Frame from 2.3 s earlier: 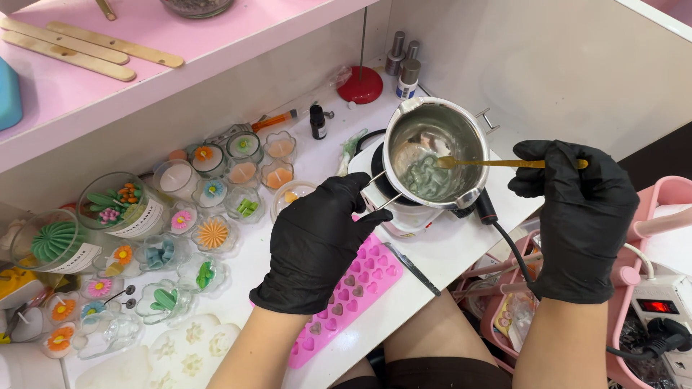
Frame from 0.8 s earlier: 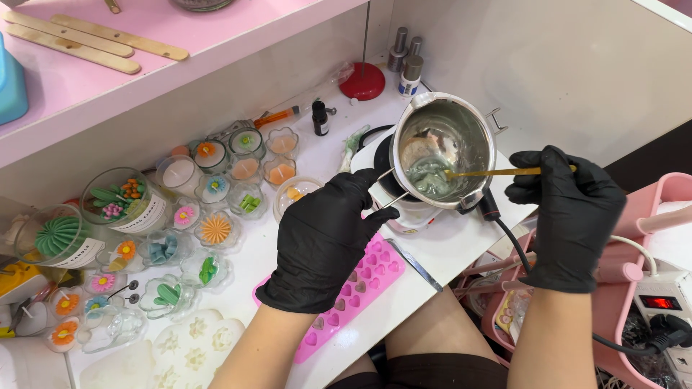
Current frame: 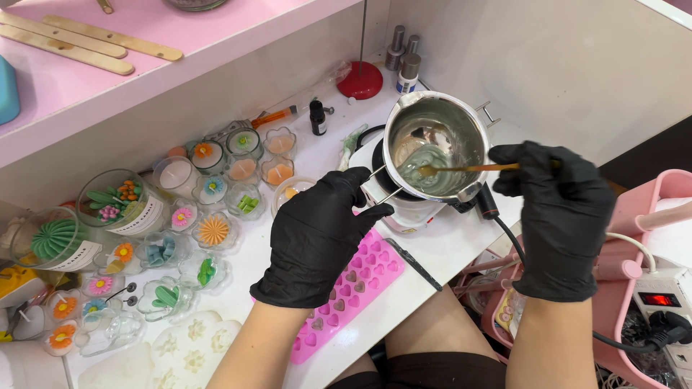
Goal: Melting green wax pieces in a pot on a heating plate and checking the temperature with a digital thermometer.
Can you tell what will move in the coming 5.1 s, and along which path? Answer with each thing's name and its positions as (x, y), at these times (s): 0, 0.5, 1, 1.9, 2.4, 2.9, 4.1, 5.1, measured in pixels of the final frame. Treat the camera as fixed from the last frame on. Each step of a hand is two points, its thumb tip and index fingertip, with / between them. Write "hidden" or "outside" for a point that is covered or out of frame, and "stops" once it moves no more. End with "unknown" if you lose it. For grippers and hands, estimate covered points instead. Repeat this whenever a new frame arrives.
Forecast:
long gold stirring spoon: (487, 168) (487, 159) (466, 158) (455, 165) (455, 164) (454, 164) (496, 154) (493, 150)
right hand: (526, 154)/(520, 148) (516, 166)/(522, 151) (485, 162)/(490, 149) (474, 174)/(476, 156) (474, 171)/(474, 154) (474, 173)/(472, 154) (509, 154)/(514, 150) (509, 152)/(505, 138)

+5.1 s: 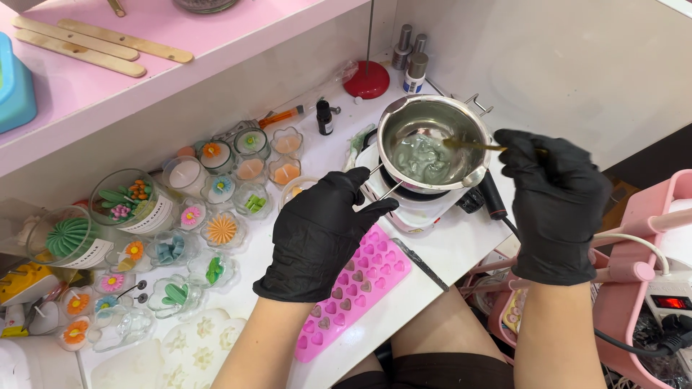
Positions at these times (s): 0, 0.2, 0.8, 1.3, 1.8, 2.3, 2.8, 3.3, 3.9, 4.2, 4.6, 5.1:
long gold stirring spoon: (497, 148) (472, 170) (477, 160) (479, 139) (466, 142) (484, 151) (471, 138) (476, 150) (460, 153) stops
black cylindrical handled tool: (492, 197) (492, 197) (492, 197) (492, 197) (492, 197) (492, 197) (492, 197) (492, 197) (492, 197) (485, 182) (485, 185) (486, 189)
right hand: (513, 150)/(510, 136) (502, 158)/(497, 147) (511, 145)/(500, 137) (505, 134)/(499, 122) (505, 132)/(496, 124) (514, 124)/(501, 126) (504, 127)/(492, 123) (513, 123)/(500, 125) (555, 141)/(537, 132) (499, 183)/(482, 203) (474, 192)/(468, 213) (466, 204)/(476, 194)

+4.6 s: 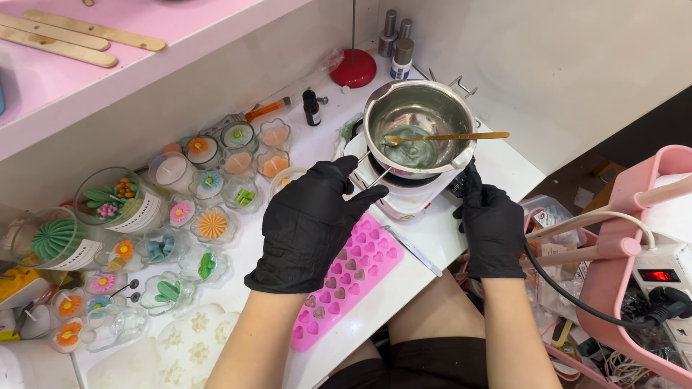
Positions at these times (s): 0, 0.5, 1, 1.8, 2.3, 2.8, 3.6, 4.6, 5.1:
long gold stirring spoon: (448, 137) (448, 137) (448, 137) (448, 137) (437, 146) (442, 127) (442, 152) (464, 153) (451, 155)
right hand: (467, 178)/(462, 200) (459, 191)/(469, 180) (449, 193)/(466, 179) (480, 173)/(501, 154) (459, 130)/(462, 109) (458, 127)/(456, 94) (472, 139)/(465, 105) (495, 135)/(492, 107) (488, 135)/(481, 108)

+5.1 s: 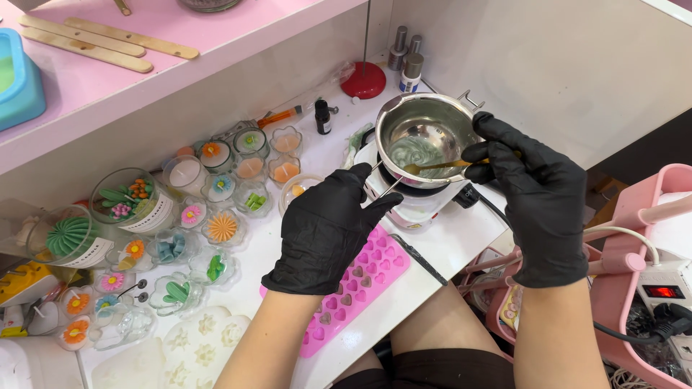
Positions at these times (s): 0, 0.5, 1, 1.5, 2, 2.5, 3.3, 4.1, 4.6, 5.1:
long gold stirring spoon: (462, 163) (486, 145) (476, 138) (508, 140) (500, 165) (508, 136) (506, 137) (503, 139) (501, 144) (484, 151)
left hand: (393, 200)/(366, 169) (392, 205)/(366, 168) (388, 204)/(368, 169) (384, 205)/(383, 165) (382, 205)/(384, 166) (366, 188)/(357, 166) (370, 197)/(362, 171) (368, 195)/(360, 172) (387, 198)/(358, 174) (387, 198)/(359, 170)
right hand: (496, 145)/(489, 120) (510, 125)/(505, 101) (514, 117)/(508, 96) (554, 127)/(555, 107) (543, 142)/(535, 125) (589, 134)/(586, 111) (586, 137)/(584, 113) (576, 136)/(574, 113) (534, 125)/(535, 101) (523, 132)/(520, 110)

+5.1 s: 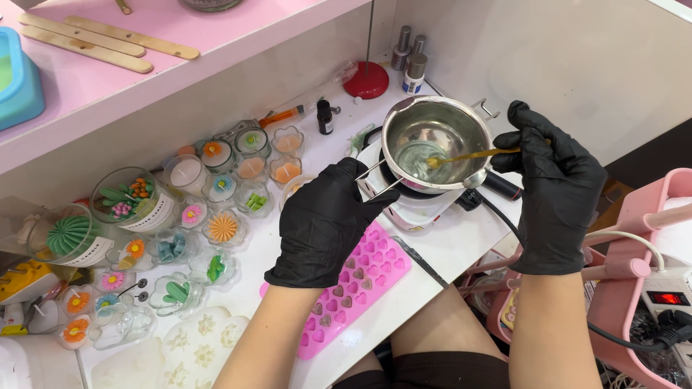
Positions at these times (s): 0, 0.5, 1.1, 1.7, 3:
long gold stirring spoon: (489, 152) (466, 156) (468, 154) (490, 142) (447, 156)
left hand: (391, 198)/(363, 170) (390, 198)/(362, 173) (390, 198)/(363, 175) (390, 198)/(361, 178) (395, 219)/(387, 214)
right hand: (528, 133)/(526, 111) (506, 139)/(502, 118) (506, 139)/(500, 115) (521, 127)/(516, 105) (469, 147)/(468, 108)

